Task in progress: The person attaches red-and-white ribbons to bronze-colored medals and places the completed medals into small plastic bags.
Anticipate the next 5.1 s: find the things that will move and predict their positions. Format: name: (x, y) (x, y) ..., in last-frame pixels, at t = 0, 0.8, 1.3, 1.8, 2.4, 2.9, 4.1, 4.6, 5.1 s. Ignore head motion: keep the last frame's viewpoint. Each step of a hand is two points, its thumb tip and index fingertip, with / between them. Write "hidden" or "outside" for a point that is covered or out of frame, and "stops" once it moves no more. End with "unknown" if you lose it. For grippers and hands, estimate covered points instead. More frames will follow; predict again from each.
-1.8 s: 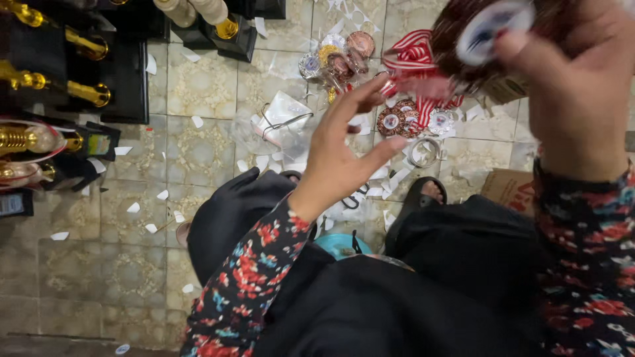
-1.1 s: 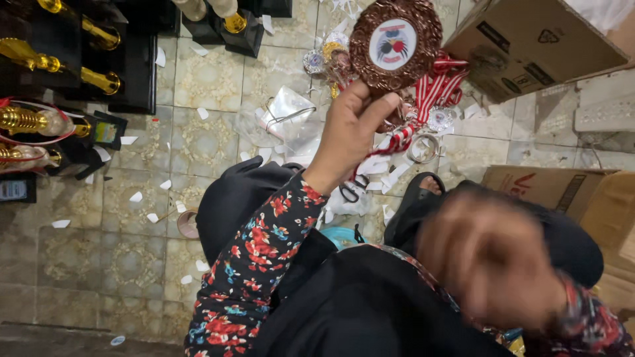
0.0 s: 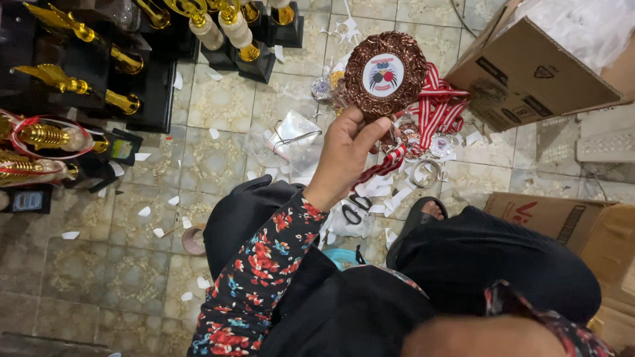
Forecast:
bronze medal with red-and-white ribbon: (384, 75) (408, 141) (281, 71) (211, 49) (195, 51) (184, 54) (352, 99) (377, 110) (358, 100)
left hand: (388, 120)/(388, 123) (420, 149)/(413, 123) (299, 71)/(288, 64) (219, 62)/(208, 48) (200, 66)/(187, 53) (194, 67)/(182, 55) (363, 113)/(362, 97) (383, 128)/(394, 112) (386, 125)/(374, 99)
right hand: (443, 352)/(452, 353) (406, 169)/(409, 162) (481, 196)/(474, 202) (571, 162)/(564, 138) (571, 156)/(566, 155) (554, 157)/(549, 155) (408, 173)/(408, 151) (398, 142)/(403, 131) (379, 150)/(380, 123)

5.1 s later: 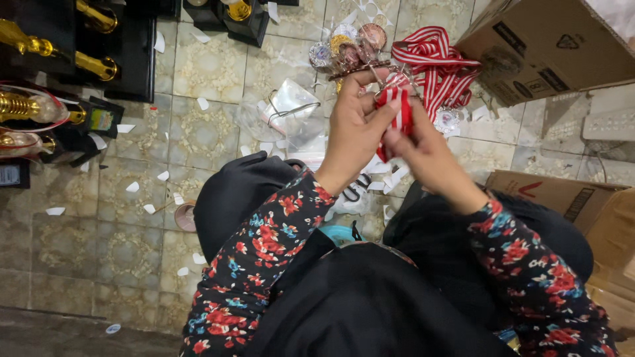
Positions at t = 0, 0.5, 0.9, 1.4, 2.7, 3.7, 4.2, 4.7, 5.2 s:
bronze medal with red-and-white ribbon: (367, 74) (345, 73) (338, 67) (264, 34) (371, 90) (373, 86) (349, 69) (331, 59) (343, 70)
left hand: (397, 104)/(385, 73) (375, 90)/(359, 72) (371, 86)/(355, 68) (296, 44)/(278, 30) (392, 123)/(386, 98) (402, 118)/(388, 94) (380, 99)/(366, 80) (362, 87)/(345, 68) (370, 97)/(361, 78)
right hand: (389, 134)/(390, 102) (386, 137)/(399, 100) (389, 127)/(394, 111) (400, 148)/(398, 156) (399, 153)/(385, 139) (403, 123)/(411, 111) (404, 129)/(413, 130) (402, 134)/(424, 127) (400, 159)/(394, 149)

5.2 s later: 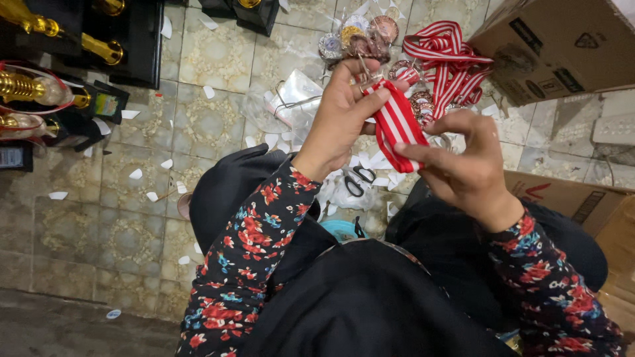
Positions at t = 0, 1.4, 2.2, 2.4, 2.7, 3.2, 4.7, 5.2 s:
bronze medal with red-and-white ribbon: (359, 61) (396, 100) (400, 95) (414, 104) (424, 112) (420, 115) (406, 114) (433, 102)
left hand: (385, 91)/(377, 70) (399, 111)/(414, 101) (397, 96)/(402, 86) (407, 105)/(412, 89) (435, 149)/(427, 106) (426, 139)/(419, 106) (407, 123)/(402, 106) (339, 57)/(326, 46)
right hand: (412, 155)/(408, 144) (416, 164)/(401, 141) (411, 156)/(403, 146) (419, 138)/(443, 106) (435, 120)/(454, 101) (428, 120)/(443, 100) (405, 125)/(412, 110) (438, 111)/(440, 97)

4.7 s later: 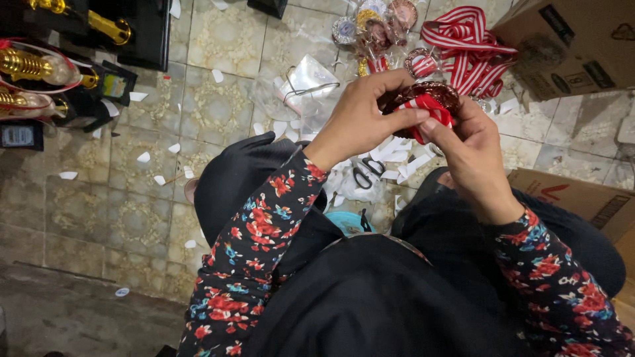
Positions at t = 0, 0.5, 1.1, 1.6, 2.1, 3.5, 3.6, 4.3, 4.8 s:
bronze medal with red-and-white ribbon: (423, 108) (453, 95) (474, 110) (469, 109) (465, 112) (479, 121) (490, 118) (459, 122) (440, 144)
small clear plastic bag: hidden hidden hidden (322, 118) (317, 113) (379, 63) (403, 66) (410, 92) (430, 111)
left hand: (424, 118)/(419, 99) (353, 43)/(339, 30) (332, 94)/(338, 89) (332, 96)/(334, 97) (325, 100)/(327, 102) (376, 67)/(366, 62) (394, 52)/(395, 45) (419, 94)/(420, 57) (405, 132)/(408, 66)
right hand: (421, 120)/(430, 103) (457, 105)/(460, 90) (477, 117)/(480, 107) (473, 116)/(476, 109) (470, 118)/(473, 108) (486, 130)/(492, 113) (495, 124)/(501, 105) (461, 139)/(467, 111) (442, 159)/(447, 133)

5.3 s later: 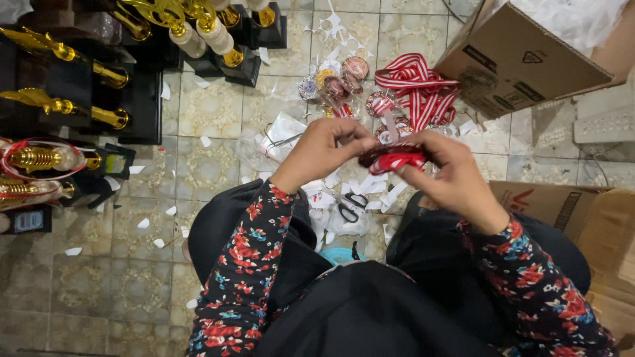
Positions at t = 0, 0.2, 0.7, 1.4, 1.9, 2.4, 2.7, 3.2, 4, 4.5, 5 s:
bronze medal with red-and-white ribbon: (395, 158) (438, 125) (428, 130) (413, 144) (418, 145) (411, 150) (408, 153) (399, 148) (384, 166) (371, 183) (375, 171)
small clear plastic bag: (382, 141) (380, 129) (382, 138) (381, 136) (379, 142) (381, 143) (380, 147) (390, 144) (384, 156) (376, 169) (381, 154)
left hand: (374, 143)/(375, 142) (368, 129)/(362, 132) (385, 147)/(375, 143) (383, 150)/(380, 127) (383, 165)/(387, 133) (387, 163)/(387, 133) (387, 167)/(385, 139) (394, 158)/(387, 140) (394, 141)/(391, 126) (380, 134)/(387, 135) (365, 119)/(387, 125)
right hand: (398, 171)/(402, 143) (437, 137)/(437, 124) (431, 138)/(436, 122) (409, 154)/(420, 136) (416, 152)/(424, 135) (406, 159)/(419, 142) (404, 162)/(417, 146) (415, 152)/(426, 116) (384, 175)/(393, 142) (385, 164)/(390, 162) (425, 130)/(416, 116)

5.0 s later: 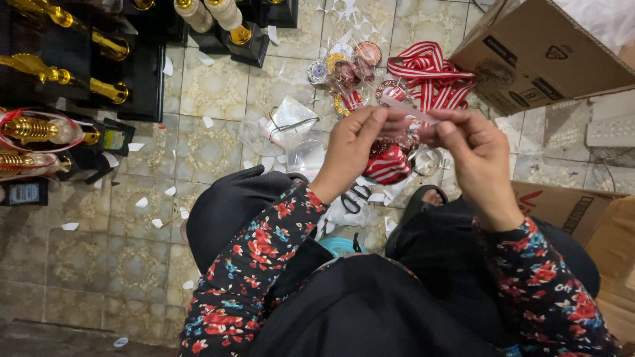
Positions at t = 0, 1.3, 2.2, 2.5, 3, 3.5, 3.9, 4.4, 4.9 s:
bronze medal with red-and-white ribbon: (387, 164) (392, 174) (383, 152) (395, 154) (404, 161) (402, 166) (402, 172) stops
small clear plastic bag: (394, 147) (398, 156) (386, 139) (399, 141) (405, 147) (404, 154) (405, 161) (405, 166) (401, 165)
left hand: (381, 108)/(403, 116) (403, 130)/(418, 135) (364, 100)/(390, 101) (391, 118)/(397, 105) (381, 123)/(390, 114) (382, 129)/(392, 116) (382, 138)/(397, 126) (367, 147)/(384, 161) (388, 161)/(379, 157)
right hand: (442, 123)/(434, 108) (437, 125)/(435, 126) (414, 133)/(405, 113) (432, 118)/(416, 109) (444, 125)/(438, 118) (447, 136)/(440, 122) (449, 144)/(442, 128) (446, 149)/(444, 159) (458, 152)/(435, 152)

